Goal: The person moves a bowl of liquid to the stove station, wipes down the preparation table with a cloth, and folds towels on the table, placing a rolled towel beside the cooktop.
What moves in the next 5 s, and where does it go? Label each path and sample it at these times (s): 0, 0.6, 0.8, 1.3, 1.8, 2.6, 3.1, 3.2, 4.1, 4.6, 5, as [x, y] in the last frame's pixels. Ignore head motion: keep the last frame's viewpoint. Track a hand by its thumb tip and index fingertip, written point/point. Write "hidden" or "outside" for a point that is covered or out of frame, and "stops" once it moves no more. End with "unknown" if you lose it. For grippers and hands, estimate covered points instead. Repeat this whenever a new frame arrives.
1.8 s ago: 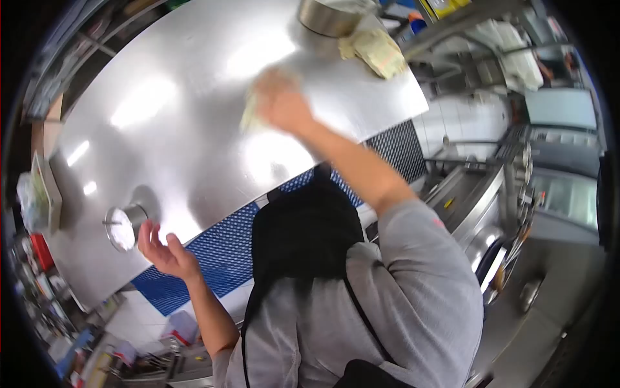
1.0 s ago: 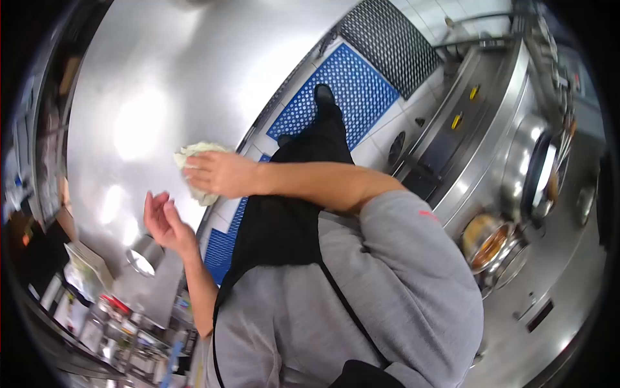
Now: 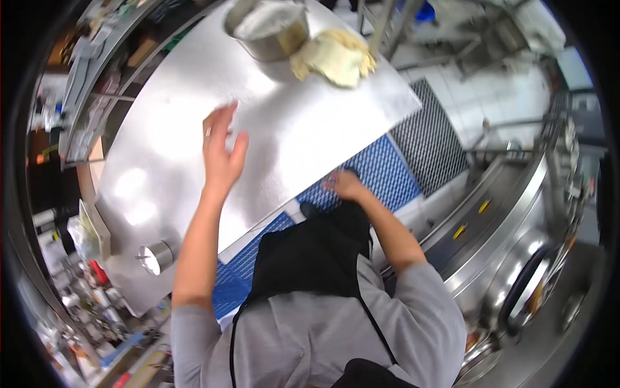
large steel pot: [268, 29] [238, 75] [205, 102] [210, 52] [172, 96] stops
white towel with red print: [269, 19] [236, 67] [185, 73] [293, 145] [193, 177] [182, 210] [199, 242] [221, 204] [228, 173] [229, 178] [146, 237]
left hand: [242, 133]/[237, 104] [252, 105]/[238, 101] [226, 122]/[212, 118] [224, 69]/[213, 64] [174, 155]/[186, 143] [191, 231]/[186, 214] [129, 241]/[134, 225] [135, 199]/[136, 186] [242, 217]/[225, 206] [238, 232]/[234, 229] [94, 244]/[88, 230]
right hand: [324, 186]/[327, 178] [250, 47]/[245, 41] [188, 25]/[183, 33] [269, 46]/[256, 53] [192, 141]/[196, 133] [137, 164]/[149, 137] [241, 97]/[252, 94] [241, 64]/[255, 55] [308, 168]/[287, 164] [317, 175]/[312, 170] [183, 158]/[190, 128]

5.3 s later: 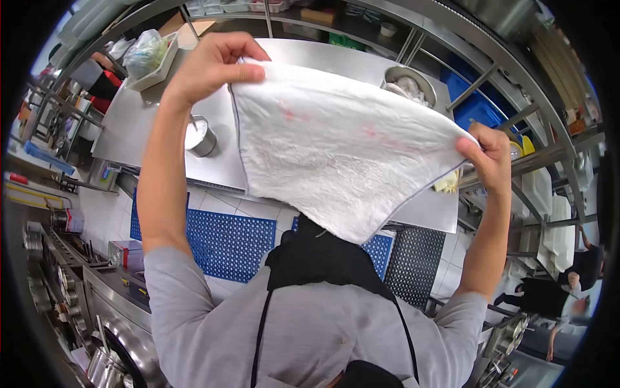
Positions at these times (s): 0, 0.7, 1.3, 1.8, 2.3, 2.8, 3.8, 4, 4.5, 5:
white towel with red print: [344, 145] [352, 121] [336, 159] [332, 164] [333, 160] [332, 163] [333, 165] [334, 162] [337, 154] [335, 154]
left hand: [262, 77]/[265, 64] [266, 54]/[270, 44] [270, 194]/[277, 190] [317, 134]/[308, 111] [265, 181]/[260, 184] [271, 191]/[264, 184] [272, 200]/[276, 193] [273, 182]/[276, 173] [283, 157]/[280, 160] [278, 157]/[276, 159]
right hand: [455, 147]/[464, 147] [442, 96]/[446, 96] [388, 215]/[389, 208] [358, 139]/[374, 122] [383, 207]/[386, 216] [373, 214]/[379, 217] [373, 226]/[372, 216] [377, 214]/[378, 210] [380, 185]/[383, 187] [379, 184]/[381, 188]

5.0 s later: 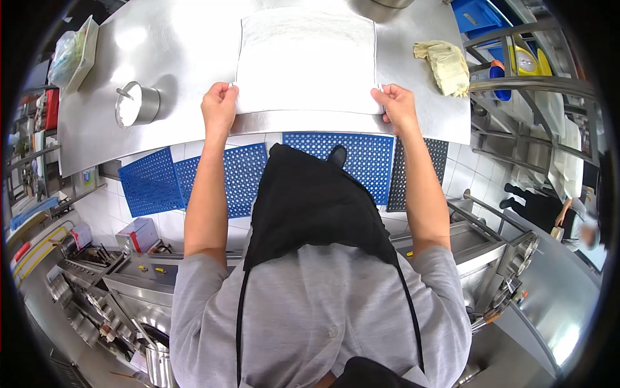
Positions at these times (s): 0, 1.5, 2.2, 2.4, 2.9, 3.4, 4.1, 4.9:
white towel with red print: [307, 63] [308, 61] [310, 48] [311, 47] [310, 48] [313, 74] [318, 72] [318, 76]
left hand: [235, 87]/[233, 89] [241, 109]/[238, 96] [241, 63]/[236, 62] [238, 60]/[233, 59] [284, 68]/[270, 41] [253, 38]/[251, 29] [260, 109]/[261, 92] [246, 87]/[243, 88]
right hand: [372, 91]/[376, 95] [372, 113]/[375, 106] [373, 69]/[381, 63] [374, 67]/[385, 64] [339, 88]/[353, 56] [377, 51]/[378, 44] [377, 120]/[378, 108] [381, 102]/[386, 98]

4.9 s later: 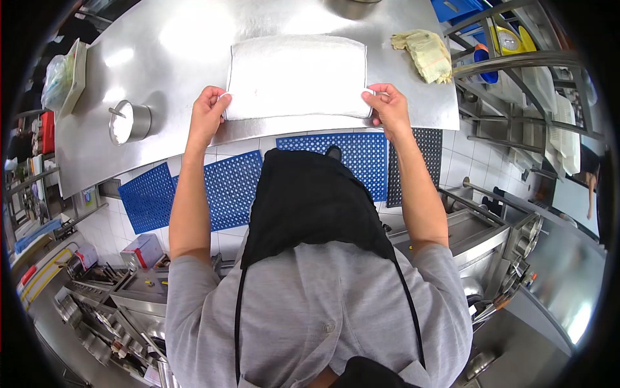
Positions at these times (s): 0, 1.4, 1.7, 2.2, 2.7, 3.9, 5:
white towel with red print: [297, 78] [296, 78] [297, 64] [299, 64] [299, 64] [294, 78] [390, 147]
left hand: [230, 96]/[228, 97] [234, 123]/[238, 109] [229, 79]/[232, 74] [228, 69]/[225, 67] [268, 84]/[258, 59] [301, 71]/[296, 42] [325, 133]/[343, 123]
right hand: [363, 96]/[368, 92] [356, 123]/[350, 111] [361, 73]/[362, 75] [362, 69]/[370, 64] [337, 90]/[346, 71] [318, 57]/[328, 32] [429, 164]/[429, 148]

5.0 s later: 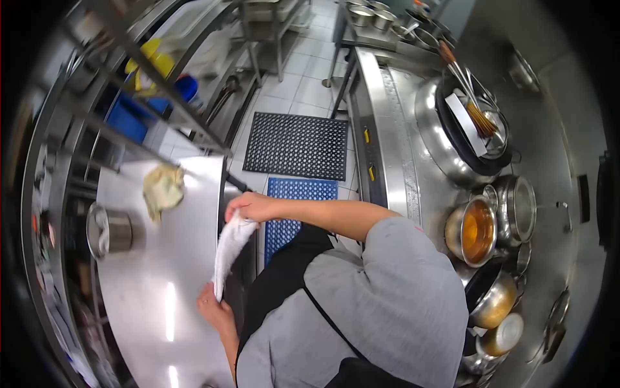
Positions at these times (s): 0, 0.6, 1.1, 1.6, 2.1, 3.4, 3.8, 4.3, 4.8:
white towel with red print: [231, 247] [288, 107] [362, 50] [395, 50] [402, 54] stops
steel swivel faucet: [554, 206] [554, 206] [554, 206] [554, 206] [554, 206] [554, 206] [554, 206] [570, 212] [570, 212]
left hand: [219, 298]/[210, 286] [247, 104]/[247, 103] [329, 41]/[330, 42] [372, 46]/[366, 43] [388, 60]/[395, 51] [323, 126]/[329, 126] [405, 133]/[408, 123] [411, 143]/[414, 125] [412, 141]/[413, 125]
right hand: [240, 218]/[226, 216] [330, 100]/[328, 103] [396, 58]/[397, 61] [420, 56]/[425, 55] [414, 58]/[426, 59] [446, 158]/[451, 163] [548, 196]/[547, 202] [562, 181]/[564, 195] [554, 180]/[555, 186]

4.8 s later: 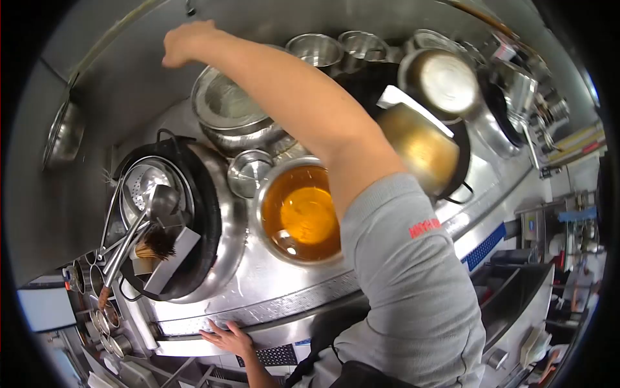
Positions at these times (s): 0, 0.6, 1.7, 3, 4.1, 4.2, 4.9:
steel swivel faucet: hidden [521, 42] outside hidden hidden hidden hidden
left hand: [227, 322]/[208, 322] [304, 348]/[287, 351] [432, 323]/[425, 336] outside outside outside outside
right hand: [168, 62]/[181, 48] [513, 209]/[513, 202] outside [422, 378]/[420, 378] outside outside outside

